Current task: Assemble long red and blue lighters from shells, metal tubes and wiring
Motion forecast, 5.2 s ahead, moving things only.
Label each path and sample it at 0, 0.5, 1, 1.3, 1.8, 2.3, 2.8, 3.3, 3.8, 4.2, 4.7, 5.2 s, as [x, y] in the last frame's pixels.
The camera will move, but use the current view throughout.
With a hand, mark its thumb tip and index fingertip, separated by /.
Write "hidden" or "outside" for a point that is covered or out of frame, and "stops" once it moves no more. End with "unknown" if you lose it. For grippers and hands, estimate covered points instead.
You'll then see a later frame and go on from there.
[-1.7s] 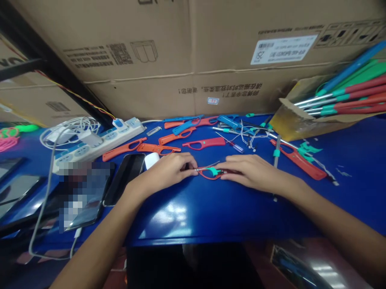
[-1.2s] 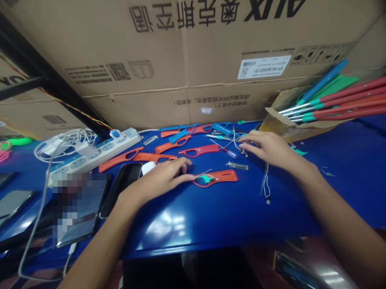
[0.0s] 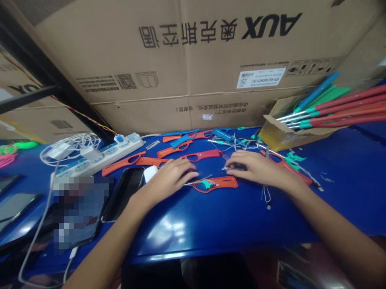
small clear gas tank: [235, 168] [225, 181] [225, 178] [223, 175] [223, 180] [222, 178] stops
left hand: [198, 176]/[196, 175] [209, 177]/[211, 180] [210, 178]/[212, 180] [212, 178]/[216, 180] [210, 178]/[211, 180] [210, 180]/[212, 181] [210, 180]/[212, 182] stops
right hand: [227, 172]/[226, 171] [223, 186]/[223, 184] [219, 182]/[221, 180] [218, 180]/[219, 176] [218, 185]/[220, 184] [218, 184]/[218, 181] [217, 184]/[216, 181] [217, 183]/[216, 181] [217, 184]/[216, 181] [217, 184]/[215, 182] [217, 184]/[217, 181] [218, 184]/[212, 182]

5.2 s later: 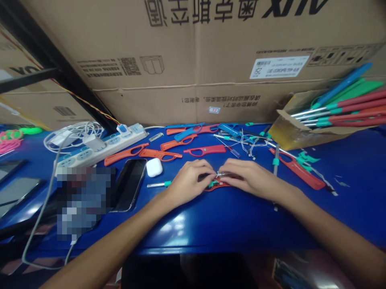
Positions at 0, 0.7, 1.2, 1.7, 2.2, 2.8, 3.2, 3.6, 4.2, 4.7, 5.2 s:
left hand: [216, 175]/[218, 180] [216, 174]/[218, 179] [214, 174]/[216, 177] [213, 176]/[216, 178] [215, 174]/[217, 176] [214, 175]/[214, 177] [214, 174]/[216, 178] [217, 177]/[218, 177] [214, 185]/[213, 171] [211, 181]/[213, 177] [210, 181]/[218, 176]

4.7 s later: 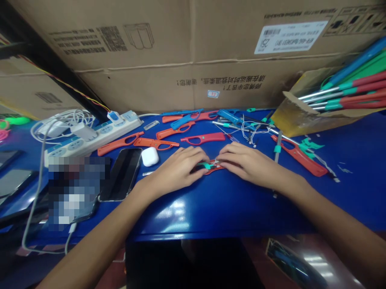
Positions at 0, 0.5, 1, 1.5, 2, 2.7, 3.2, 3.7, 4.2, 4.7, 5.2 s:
orange lighter body with metal tube and green trigger: [207, 167] [209, 166] [209, 166] [209, 165] [212, 164] [211, 165] [213, 165] [212, 164] [213, 163] stops
small clear gas tank: [220, 163] [220, 162] [222, 163] [222, 162] hidden hidden hidden hidden [232, 158] stops
left hand: [208, 170]/[210, 165] [208, 169]/[216, 165] [210, 171]/[219, 166] [205, 181]/[209, 159] [207, 164]/[207, 163] [205, 160]/[206, 162] [210, 158]/[206, 162] [204, 177]/[202, 166] [196, 148]/[194, 139] [160, 129]/[162, 121] [171, 150]/[170, 144]
right hand: [223, 164]/[215, 163] [224, 163]/[215, 162] [224, 164]/[217, 164] [227, 163]/[221, 164] [226, 163]/[216, 163] [226, 164]/[213, 162] [226, 163]/[213, 164] [224, 167]/[215, 163] [231, 149]/[221, 147] [230, 163]/[223, 150] [229, 158]/[222, 150]

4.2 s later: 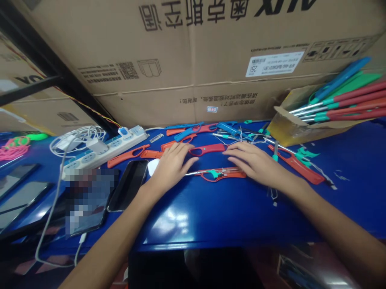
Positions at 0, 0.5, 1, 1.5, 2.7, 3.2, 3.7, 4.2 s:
orange lighter shell half: [155, 155] [155, 155] [164, 156] [194, 170] [221, 167] stops
left hand: [198, 159]/[196, 150] [166, 142]/[167, 135] [175, 162]/[174, 156] [200, 153]/[189, 158] [199, 172]/[201, 170] [200, 174]/[200, 172] stops
right hand: [230, 159]/[221, 158] [230, 173]/[223, 161] [229, 168]/[222, 160] [211, 184]/[206, 156] [230, 171]/[224, 165] [232, 174]/[226, 167] [234, 174]/[230, 167] [232, 175]/[226, 167]

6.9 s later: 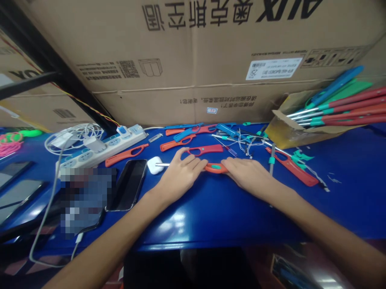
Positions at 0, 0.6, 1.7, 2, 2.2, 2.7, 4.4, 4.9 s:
orange lighter body with metal tube and green trigger: [213, 168] [218, 171] [213, 171] [211, 168] [201, 158] [209, 163] [204, 155] [205, 157]
orange lighter shell half: [220, 168] [223, 172] [221, 172] [220, 170] [211, 161] [216, 171] [199, 167] [200, 168]
left hand: [203, 167]/[207, 162] [211, 171]/[217, 164] [211, 174]/[215, 167] [208, 169]/[211, 163] [201, 161]/[205, 154] [213, 172]/[218, 176] [204, 150]/[215, 157] [204, 149]/[215, 159]
right hand: [226, 169]/[226, 171] [223, 175]/[228, 174] [221, 178]/[226, 179] [218, 175]/[223, 172] [218, 171]/[223, 168] [219, 175]/[218, 188] unknown

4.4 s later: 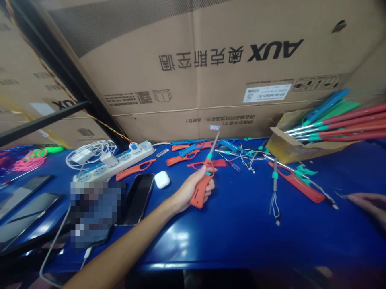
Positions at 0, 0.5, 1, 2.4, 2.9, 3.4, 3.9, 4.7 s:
orange lighter body with metal tube and green trigger: [208, 170] [209, 172] [208, 174] [202, 168] [198, 164] [198, 166] stops
orange lighter shell half: [204, 181] [204, 183] [203, 185] [207, 175] [205, 172] [205, 173] [201, 174] [201, 174]
small screwdriver with purple handle: [234, 165] [234, 165] [234, 165] [234, 165] [234, 165] [233, 164] [234, 158] [227, 171]
left hand: [208, 166]/[218, 172] [208, 164]/[219, 174] [208, 168]/[219, 175] [211, 169]/[210, 169] [207, 169]/[205, 164] [210, 171]/[205, 163] [209, 170]/[203, 167] [208, 172]/[202, 168]

